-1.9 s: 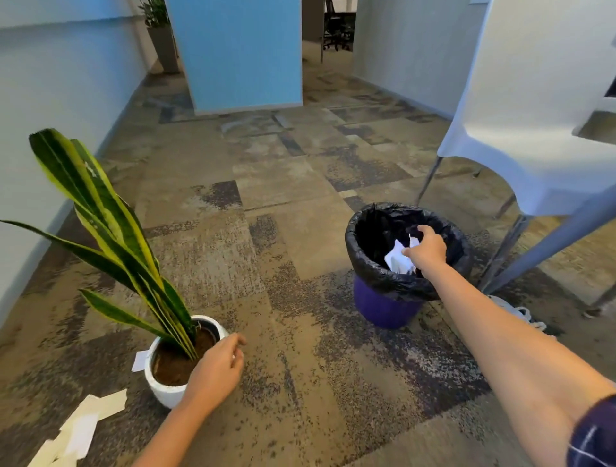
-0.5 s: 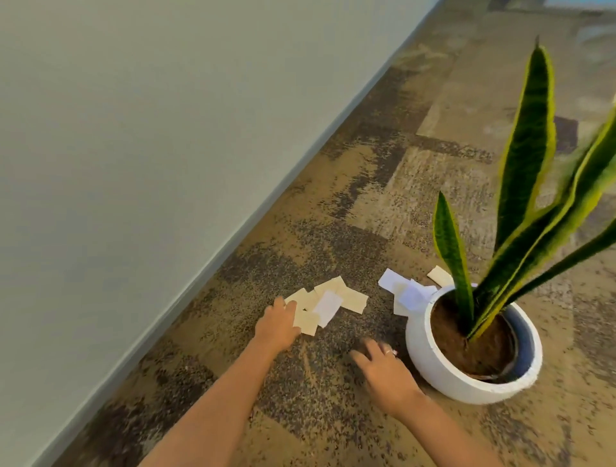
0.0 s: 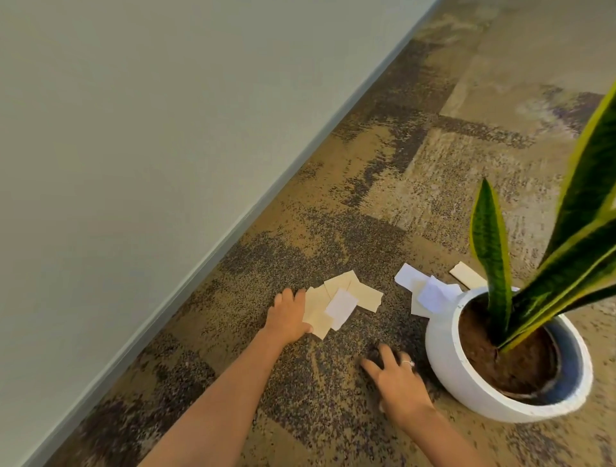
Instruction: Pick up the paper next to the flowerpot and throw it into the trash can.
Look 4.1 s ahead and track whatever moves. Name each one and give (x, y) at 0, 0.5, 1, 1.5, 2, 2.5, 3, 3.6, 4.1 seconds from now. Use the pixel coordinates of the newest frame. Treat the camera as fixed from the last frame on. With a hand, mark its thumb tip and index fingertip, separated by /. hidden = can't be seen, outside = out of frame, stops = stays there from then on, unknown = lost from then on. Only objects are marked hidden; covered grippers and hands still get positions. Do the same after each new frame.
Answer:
bunch of beige paper slips: (335, 301) (333, 304) (327, 317) (286, 358) (285, 358) (286, 358) (292, 357) (322, 325) (284, 356)
left hand: (311, 327)/(300, 291) (321, 325)/(312, 306) (314, 330)/(308, 319) (278, 352)/(276, 340) (279, 352)/(279, 340) (279, 352)/(279, 342) (283, 351)/(284, 343) (315, 325)/(318, 314) (279, 360)/(275, 348)
right hand: (386, 395)/(363, 353) (386, 380)/(366, 352) (394, 383)/(363, 351) (365, 317)/(354, 302) (349, 309)/(319, 285) (343, 311)/(336, 293) (346, 290)/(346, 290) (333, 326)/(324, 323) (367, 350)/(362, 317)

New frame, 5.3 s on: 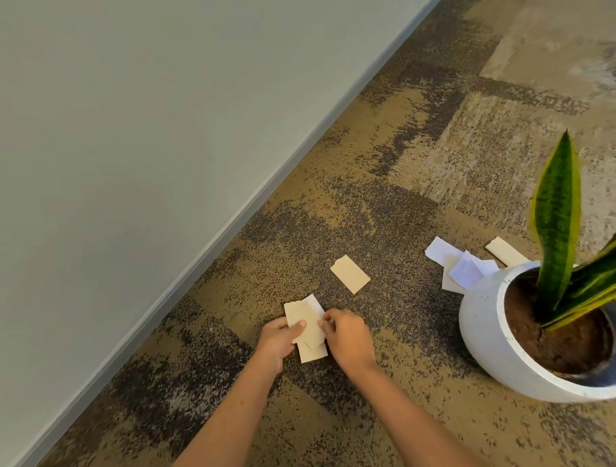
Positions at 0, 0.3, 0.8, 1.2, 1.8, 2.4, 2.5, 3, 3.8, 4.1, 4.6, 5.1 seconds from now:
bunch of beige paper slips: (307, 327) (310, 328) (311, 328) (318, 326) (436, 294) outside hidden hidden hidden hidden hidden hidden
left hand: (303, 323)/(303, 322) (302, 324)/(302, 322) (303, 325)/(304, 322) (308, 328)/(311, 319) (416, 293)/(438, 277) unknown
right hand: (327, 314)/(326, 310) (350, 293)/(346, 272) (363, 297)/(363, 282) (368, 297)/(373, 310) (452, 297)/(485, 325) unknown

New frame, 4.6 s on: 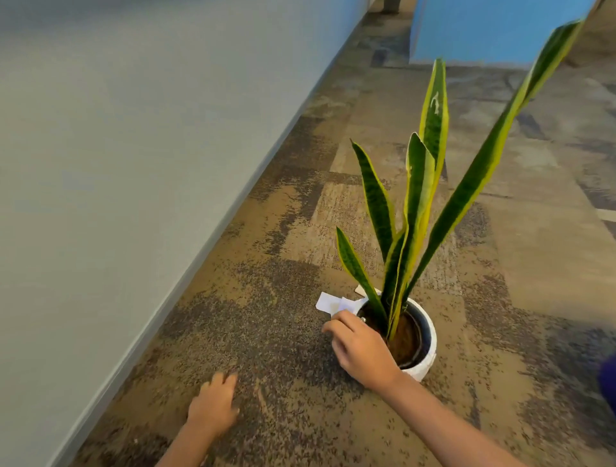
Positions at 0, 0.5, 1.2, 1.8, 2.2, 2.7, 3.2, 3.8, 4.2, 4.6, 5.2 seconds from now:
bunch of lavender-white paper slips: (338, 305) (338, 305) (339, 305) (320, 324) (323, 329) (331, 337) (330, 337) (292, 317) (284, 327) (286, 327) (293, 334)
left hand: (239, 406)/(234, 370) (231, 429)/(230, 380) (231, 432)/(229, 381) (225, 438)/(225, 379) (223, 436)/(225, 378) (251, 421)/(230, 378) stops
right hand: (332, 336)/(320, 329) (317, 322)/(316, 293) (308, 322)/(326, 293) (312, 340)/(312, 324) (305, 345)/(304, 335) (318, 365)/(311, 340) (327, 359)/(314, 334) (301, 317)/(305, 310) (296, 330)/(298, 314) (299, 333)/(303, 309) (302, 337)/(308, 324)

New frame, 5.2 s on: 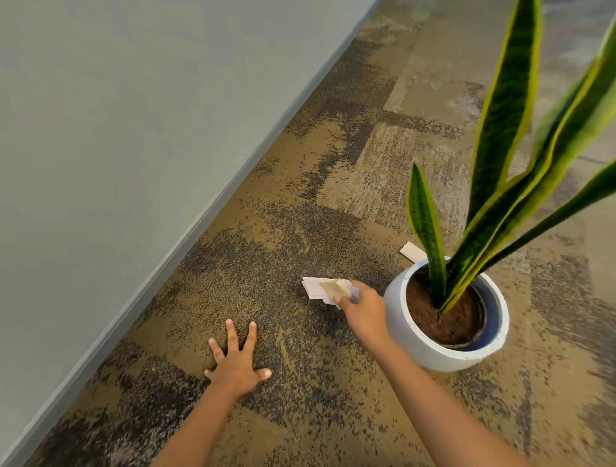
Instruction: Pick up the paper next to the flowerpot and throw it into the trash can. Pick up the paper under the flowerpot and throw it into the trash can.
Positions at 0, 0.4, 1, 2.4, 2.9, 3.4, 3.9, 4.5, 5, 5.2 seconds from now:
bunch of lavender-white paper slips: (329, 290) (371, 304) outside hidden hidden hidden hidden hidden hidden hidden
tiny white paper scrap: hidden hidden hidden (509, 378) (509, 378) hidden hidden (542, 404) outside outside
left hand: (267, 370)/(251, 322) (326, 339)/(320, 317) (467, 404)/(457, 344) outside/(471, 444) outside/(370, 403) (349, 465)/(370, 400) (348, 465)/(366, 398) (349, 466)/(365, 399) stops
right hand: (340, 294)/(346, 281) (389, 310)/(387, 297) outside outside outside/(569, 466) (472, 385)/(466, 351) (467, 381)/(456, 346) (527, 410)/(518, 399) outside outside

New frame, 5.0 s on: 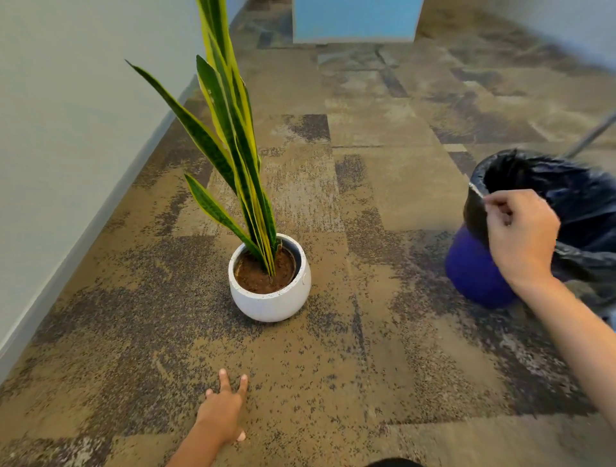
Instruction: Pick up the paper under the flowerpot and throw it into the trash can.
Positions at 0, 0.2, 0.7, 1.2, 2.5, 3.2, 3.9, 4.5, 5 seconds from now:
tiny white paper scrap: (476, 192) (547, 181) hidden hidden hidden hidden hidden hidden hidden
folded cream paper slip: hidden hidden hidden hidden (275, 229) (275, 229) (290, 223) (301, 225) (313, 230)
left hand: (241, 432)/(242, 370) (241, 431)/(242, 370) (224, 415)/(246, 372) (233, 302)/(223, 291) (243, 258)/(229, 255) (244, 259)/(230, 251) (244, 260)/(230, 251) (243, 262)/(230, 252) (242, 265)/(230, 254)
right hand: (505, 207)/(499, 201) (568, 196)/(559, 192) (539, 184)/(521, 169) (376, 218)/(363, 209) (313, 228)/(301, 221) (281, 263)/(268, 252) (284, 268)/(267, 258) (316, 242)/(301, 230) (324, 244)/(317, 237)

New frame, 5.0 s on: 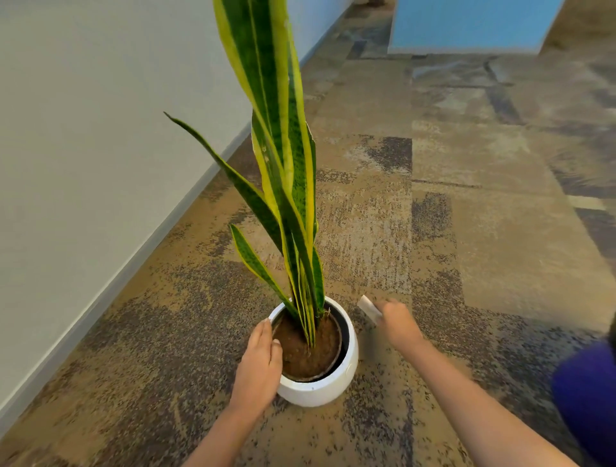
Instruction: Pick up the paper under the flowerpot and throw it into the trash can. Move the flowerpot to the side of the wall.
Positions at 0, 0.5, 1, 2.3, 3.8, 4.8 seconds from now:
folded cream paper slip: (370, 309) (341, 319) (362, 309) hidden hidden hidden
left hand: (275, 337)/(266, 315) (273, 347)/(264, 322) (268, 391)/(261, 338) (275, 417)/(274, 368) outside outside/(36, 285)
right hand: (382, 318)/(374, 304) (362, 325)/(360, 310) (402, 318)/(396, 289) outside unknown

